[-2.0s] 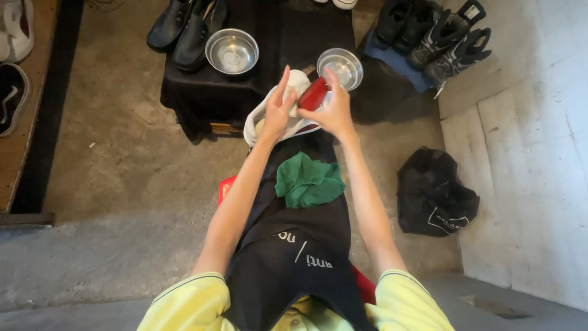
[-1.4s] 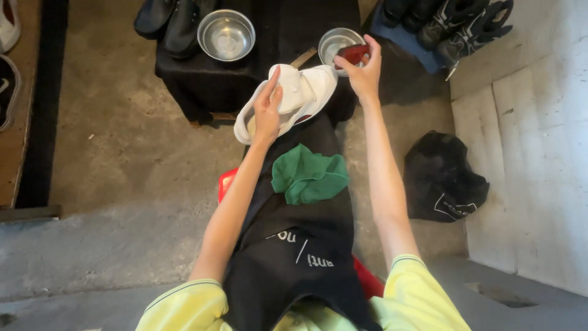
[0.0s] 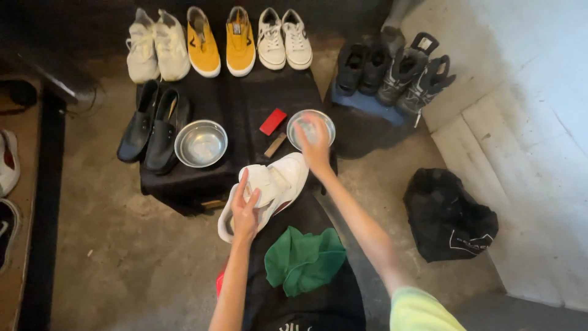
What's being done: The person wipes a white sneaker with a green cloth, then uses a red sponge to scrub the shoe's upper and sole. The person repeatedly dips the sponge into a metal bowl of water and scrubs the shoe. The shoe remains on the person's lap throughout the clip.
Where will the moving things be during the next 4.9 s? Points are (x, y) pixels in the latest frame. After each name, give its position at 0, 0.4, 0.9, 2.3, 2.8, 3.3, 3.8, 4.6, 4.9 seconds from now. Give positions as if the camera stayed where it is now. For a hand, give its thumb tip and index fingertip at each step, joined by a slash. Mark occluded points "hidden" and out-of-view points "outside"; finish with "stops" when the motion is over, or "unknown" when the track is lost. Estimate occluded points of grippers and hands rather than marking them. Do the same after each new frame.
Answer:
white sneaker with maroon stripe: (266, 193) (268, 199) (266, 207) (259, 208) (257, 202) (258, 209) stops
green cloth: (304, 260) (304, 260) (307, 209) (298, 183) (286, 181) (299, 181) (291, 173) (296, 174) (295, 180)
right hand: (295, 124)/(303, 117) (290, 311)/(286, 277) (324, 222)/(328, 203) (306, 175)/(309, 169) (270, 169)/(278, 161) (308, 161)/(310, 156) (280, 182)/(282, 169) (273, 174)/(287, 162) (270, 183)/(282, 166)

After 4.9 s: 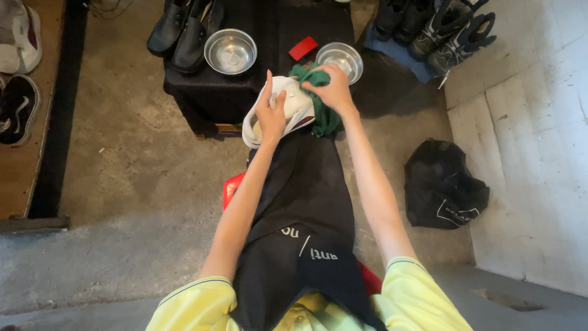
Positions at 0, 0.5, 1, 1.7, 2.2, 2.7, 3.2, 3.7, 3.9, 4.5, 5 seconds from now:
white sneaker with maroon stripe: (287, 109) (287, 108) (286, 110) (288, 106) (287, 104) (286, 108) (289, 108) (292, 105) (292, 105) (292, 104) (292, 83)
green cloth: (318, 97) (326, 93) (322, 99) (310, 103) (311, 97) (304, 94) (306, 105) (327, 122) (330, 132) (302, 185) (302, 185)
left hand: (283, 92)/(268, 71) (293, 94)/(287, 77) (291, 93)/(284, 78) (284, 89)/(273, 68) (292, 87)/(278, 64) (292, 90)/(278, 64) (289, 88)/(279, 66) (292, 86)/(284, 65) (277, 82)/(265, 69) (263, 89)/(241, 84) (281, 64)/(283, 29)
right hand: (298, 84)/(312, 72) (314, 107)/(316, 84) (304, 103)/(313, 95) (298, 86)/(305, 77) (305, 68)/(312, 66) (291, 81)/(299, 77) (290, 101)/(298, 95) (327, 108)/(340, 106) (319, 123)/(330, 120) (335, 61)/(334, 79) (314, 154)/(316, 143)

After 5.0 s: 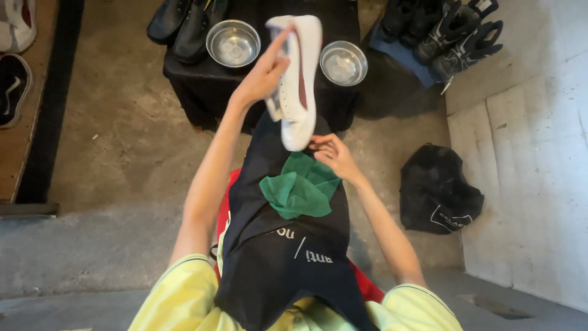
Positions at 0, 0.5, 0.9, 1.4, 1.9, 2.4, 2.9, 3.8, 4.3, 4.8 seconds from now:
white sneaker with maroon stripe: (297, 81) (305, 99) (298, 80) (292, 69) (286, 69) (290, 52) (296, 48) (301, 50) (304, 53) (303, 57)
red scrubbing brush: (308, 43) (308, 43) hidden hidden hidden hidden (304, 43) (339, 58) (347, 52) (352, 52)
left hand: (287, 61)/(291, 26) (300, 86)/(306, 47) (298, 46)/(297, 7) (286, 29)/(288, 3) (293, 37)/(280, 0) (292, 41)/(280, 0) (292, 41)/outside (294, 34)/outside (300, 35)/outside (303, 40)/(292, 5)
right hand: (315, 155)/(317, 144) (320, 97)/(318, 83) (309, 80)/(316, 59) (305, 69)/(313, 49) (351, 40)/(335, 35) (311, 55)/(316, 39) (297, 54)/(310, 35) (325, 67)/(342, 51) (335, 57)/(351, 45) (339, 58)/(358, 43)

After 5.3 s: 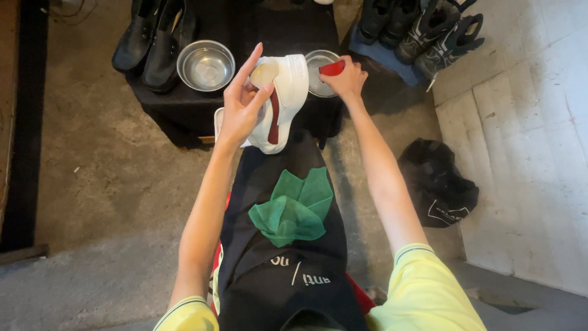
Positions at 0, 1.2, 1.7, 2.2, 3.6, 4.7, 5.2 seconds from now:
white sneaker with maroon stripe: (274, 101) (284, 109) (288, 115) (282, 127) (273, 123) (273, 127) (282, 128)
red scrubbing brush: (333, 68) (350, 51) (347, 41) (307, 105) (298, 129) (298, 131) (307, 87)
left hand: (271, 84)/(259, 48) (287, 95)/(276, 60) (293, 94)/(286, 61) (286, 98)/(269, 55) (279, 95)/(270, 61) (285, 105)/(273, 69) (286, 115)/(276, 82)
right hand: (320, 76)/(338, 59) (338, 51)/(352, 45) (342, 59)/(349, 21) (310, 136)/(295, 75) (302, 146)/(279, 107) (299, 156)/(286, 115) (305, 114)/(293, 69)

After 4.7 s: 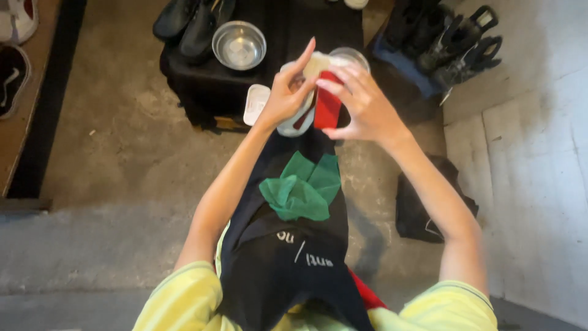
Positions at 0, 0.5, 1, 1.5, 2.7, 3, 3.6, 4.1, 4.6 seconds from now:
red scrubbing brush: (327, 101) (343, 61) (331, 56) (326, 58) (328, 61) (336, 54) (334, 57) (328, 65) (332, 75)
left hand: (319, 76)/(313, 42) (317, 86)/(313, 55) (315, 87)/(311, 56) (311, 87)/(306, 56) (310, 86)/(307, 54) (310, 85)/(307, 52) (309, 79)/(304, 48) (309, 80)/(304, 49) (312, 69)/(307, 37)
right hand: (323, 127)/(320, 82) (338, 84)/(332, 43) (331, 61)/(322, 54) (327, 59)/(318, 56) (330, 61)/(317, 60) (343, 60)/(324, 45) (330, 89)/(324, 36) (327, 101)/(315, 49) (323, 103)/(325, 58)

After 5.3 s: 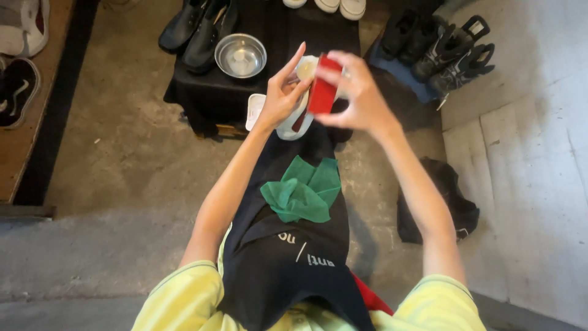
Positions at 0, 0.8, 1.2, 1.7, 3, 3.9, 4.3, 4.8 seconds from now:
white sneaker with maroon stripe: (298, 101) (301, 109) (307, 106) (310, 101) (319, 105) (312, 106) stops
red scrubbing brush: (324, 86) (319, 72) (329, 52) (331, 41) (323, 53) (322, 58) (322, 60) (328, 56)
left hand: (311, 79)/(303, 44) (324, 99)/(305, 45) (326, 95)/(302, 41) (324, 98)/(297, 43) (328, 104)/(295, 48) (319, 105)/(302, 59) (321, 106)/(297, 55) (322, 108)/(299, 55)
right hand: (318, 116)/(316, 67) (312, 105)/(309, 51) (314, 80)/(326, 26) (319, 69)/(328, 20) (316, 68)/(314, 42) (317, 70)/(308, 51) (314, 74)/(310, 52) (315, 71)/(319, 49)

